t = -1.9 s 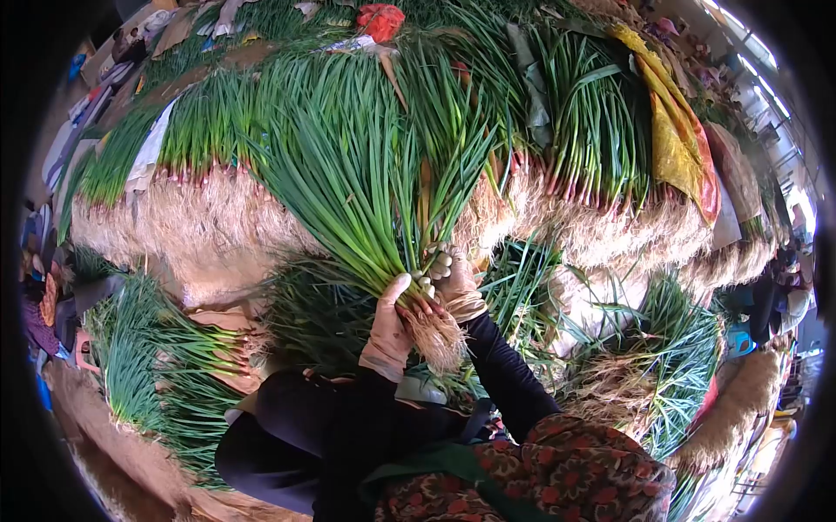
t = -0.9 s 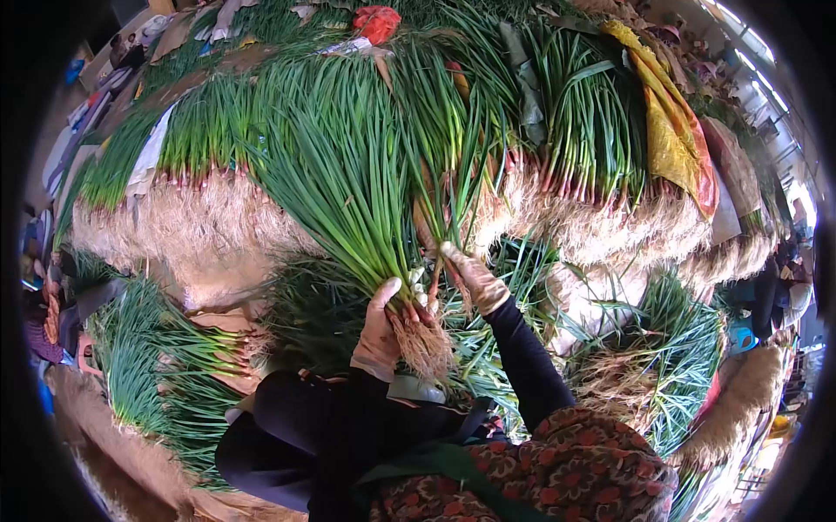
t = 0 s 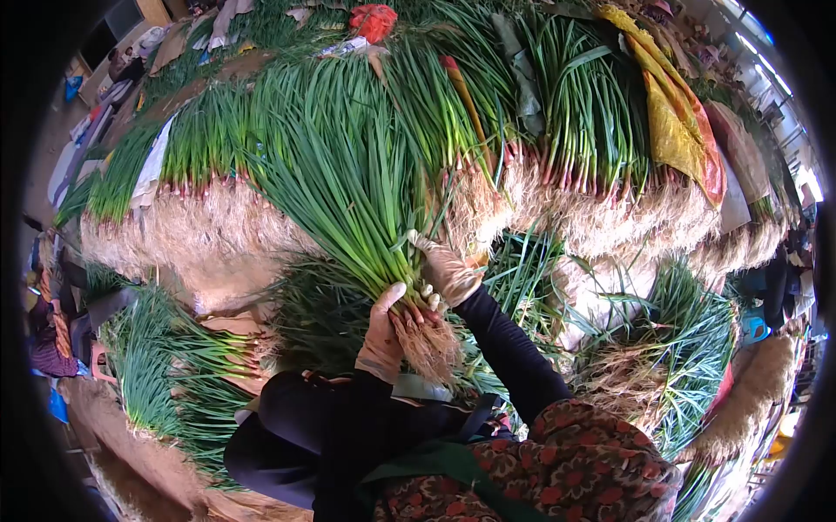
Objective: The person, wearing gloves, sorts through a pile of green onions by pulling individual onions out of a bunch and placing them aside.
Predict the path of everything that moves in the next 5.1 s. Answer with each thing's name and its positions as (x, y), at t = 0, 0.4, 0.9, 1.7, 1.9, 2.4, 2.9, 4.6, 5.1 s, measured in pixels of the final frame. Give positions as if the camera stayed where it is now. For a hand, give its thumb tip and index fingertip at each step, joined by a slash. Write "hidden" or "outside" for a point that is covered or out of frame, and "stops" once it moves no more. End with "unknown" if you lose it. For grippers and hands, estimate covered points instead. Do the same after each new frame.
large bunch of green onions: (370, 238) (366, 238) (368, 239) (359, 237) (355, 238) (361, 238) (325, 245) (346, 229) (345, 235)
left hand: (400, 284)/(421, 297) (387, 286)/(408, 298) (392, 287)/(410, 293) (383, 284)/(407, 281) (394, 288)/(421, 289) (399, 283)/(422, 278) (383, 286)/(393, 282) (380, 281)/(401, 276) (361, 278)/(389, 274)
right hand: (421, 235)/(409, 247) (430, 257)/(417, 268) (440, 232)/(437, 237) (505, 316)/(505, 302) (425, 254)/(430, 232) (477, 302)/(469, 288) (330, 316)/(329, 302) (398, 231)/(404, 257) (413, 250)/(405, 257)

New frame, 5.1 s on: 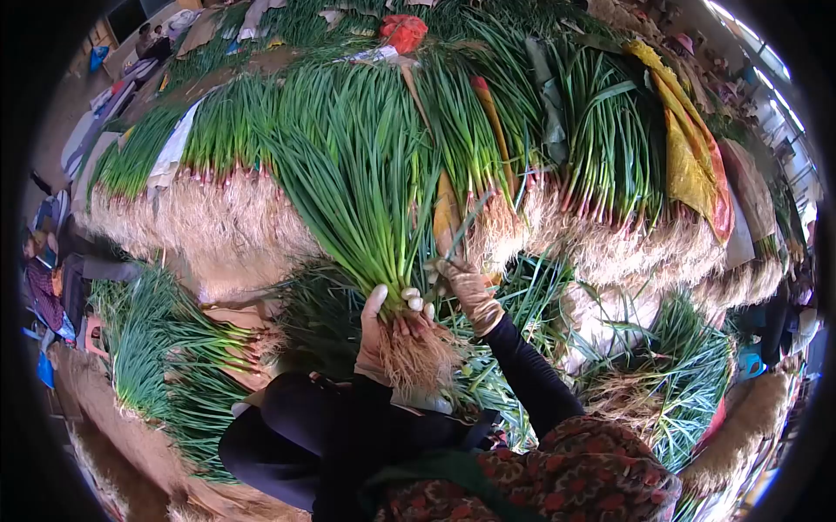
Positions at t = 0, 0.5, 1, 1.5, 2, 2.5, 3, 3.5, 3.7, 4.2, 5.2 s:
left hand: (385, 286)/(413, 284) (395, 283)/(419, 285) (398, 281)/(427, 273) (406, 284)/(424, 281) (401, 289)/(422, 298) (392, 287)/(421, 299) (393, 290)/(420, 293) (393, 281)/(421, 276) (392, 279)/(422, 275) (386, 280)/(420, 267) (405, 287)/(430, 286)
right hand: (435, 263)/(426, 269) (466, 241)/(456, 245) (480, 206)/(493, 204) (450, 281)/(442, 279) (432, 280)/(428, 293) (423, 253)/(421, 271) (418, 270)/(412, 275) (466, 203)/(479, 202) (464, 223)/(473, 233) (469, 218)/(477, 204) (433, 250)/(425, 255)

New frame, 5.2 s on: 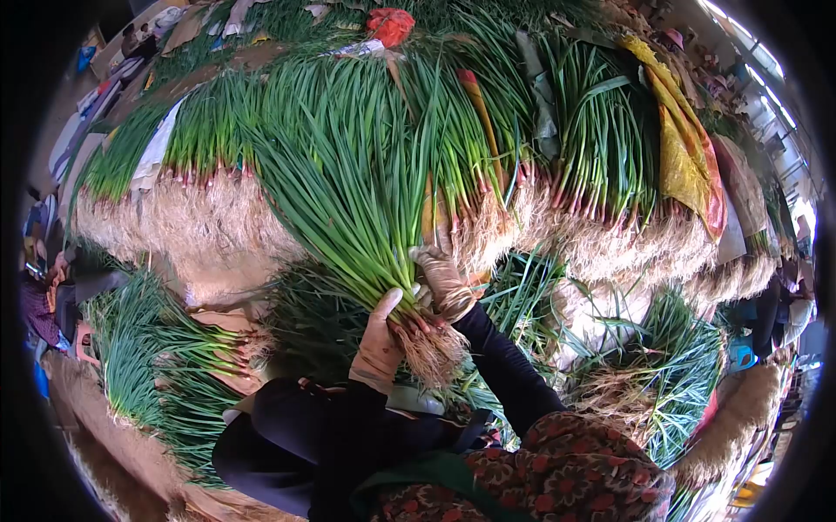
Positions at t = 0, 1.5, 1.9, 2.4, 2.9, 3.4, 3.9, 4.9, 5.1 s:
large bunch of green onions: (370, 245) (366, 240) (365, 239) (362, 236) (367, 238) (367, 241) (335, 241) (360, 245) (358, 243)
left hand: (393, 290)/(419, 288) (403, 285)/(426, 294) (379, 286)/(408, 300) (382, 279)/(415, 269) (388, 281)/(417, 273) (393, 285)/(416, 295) (331, 289)/(370, 275) (378, 288)/(403, 281) (378, 282)/(403, 274)
right hand: (422, 250)/(414, 255) (416, 265)/(416, 262) (409, 251)/(408, 266) (462, 217)/(471, 218) (447, 268)/(434, 265) (411, 270)/(412, 266) (456, 353)/(461, 352) (446, 222)/(461, 213) (440, 243)/(442, 230)

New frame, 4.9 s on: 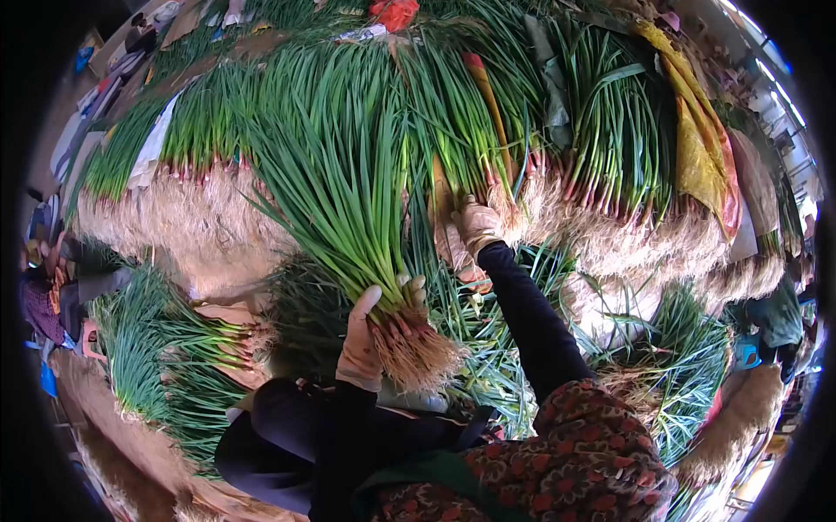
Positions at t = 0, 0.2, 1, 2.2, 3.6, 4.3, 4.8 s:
large bunch of green onions: (358, 243) (355, 241) (362, 243) (355, 243) (185, 244) (115, 371) (157, 443)
left hand: (376, 289)/(404, 281) (376, 283)/(404, 273) (382, 291)/(412, 294) (366, 293)/(403, 282) (219, 228)/(234, 200) (117, 320)/(126, 307) (180, 425)/(183, 420)
right hand: (451, 214)/(467, 204) (445, 237)/(447, 222) (410, 262)/(411, 274) (414, 268)/(416, 287) (401, 308)/(397, 281) (202, 288)/(196, 272) (457, 285)/(460, 287)

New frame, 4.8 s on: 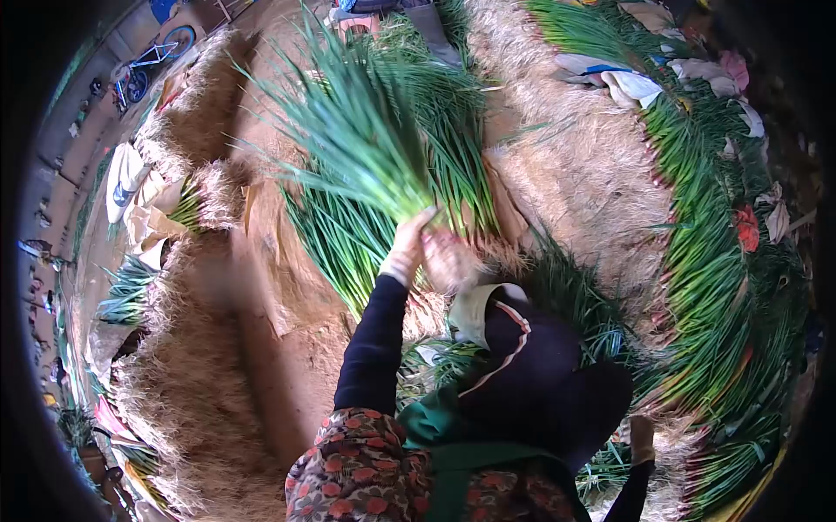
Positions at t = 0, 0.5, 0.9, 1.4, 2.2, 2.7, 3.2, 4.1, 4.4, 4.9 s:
large bunch of green onions: (381, 167) (384, 235) (434, 222) stops
small bunch of green onions: hidden hidden (694, 377) (682, 391) (688, 407) (674, 383) (691, 370) (675, 387) (680, 386) (675, 393)
left hand: (432, 207)/(435, 207) (380, 274)/(376, 268) (757, 322)/(755, 294) (651, 410)/(647, 416) (669, 420)/(666, 434) (655, 404)/(652, 406) (663, 399)/(663, 402) (643, 414)/(641, 420) (655, 406)/(654, 422) (652, 417)/(649, 425)
right hand: (628, 426)/(625, 427) (598, 457)/(609, 452) (649, 408)/(650, 408) (649, 424)/(646, 418) (629, 416)/(627, 407) (634, 418)/(632, 411) (648, 403)/(652, 401) (666, 406)/(659, 408) (665, 403)/(660, 398) (643, 438)/(628, 438)

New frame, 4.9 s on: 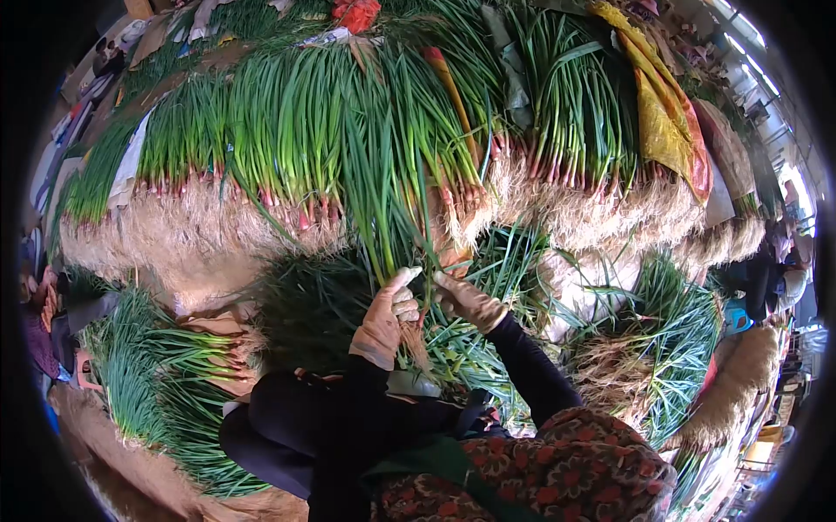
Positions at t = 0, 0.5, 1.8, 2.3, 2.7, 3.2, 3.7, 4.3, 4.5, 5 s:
small bunch of green onions: (381, 228) (379, 229) (359, 228) (364, 229) (324, 210) (324, 224) (349, 226) (350, 226) (352, 225) (332, 220)
left hand: (400, 272)/(417, 271) (398, 276)/(408, 286) (400, 265)/(401, 263) (401, 269)/(406, 271) (343, 249)/(358, 248) (367, 257)/(373, 249) (395, 272)/(394, 266) (391, 267)/(393, 257) (391, 269)/(396, 259) (374, 256)/(384, 249)
right hand: (440, 274)/(434, 291) (410, 255)/(413, 256) (423, 276)/(418, 273) (409, 241)/(395, 251) (416, 270)/(416, 259) (398, 322)/(393, 313) (404, 307)/(399, 295) (403, 248)/(391, 251) (399, 248)/(389, 256) (430, 216)/(440, 214)

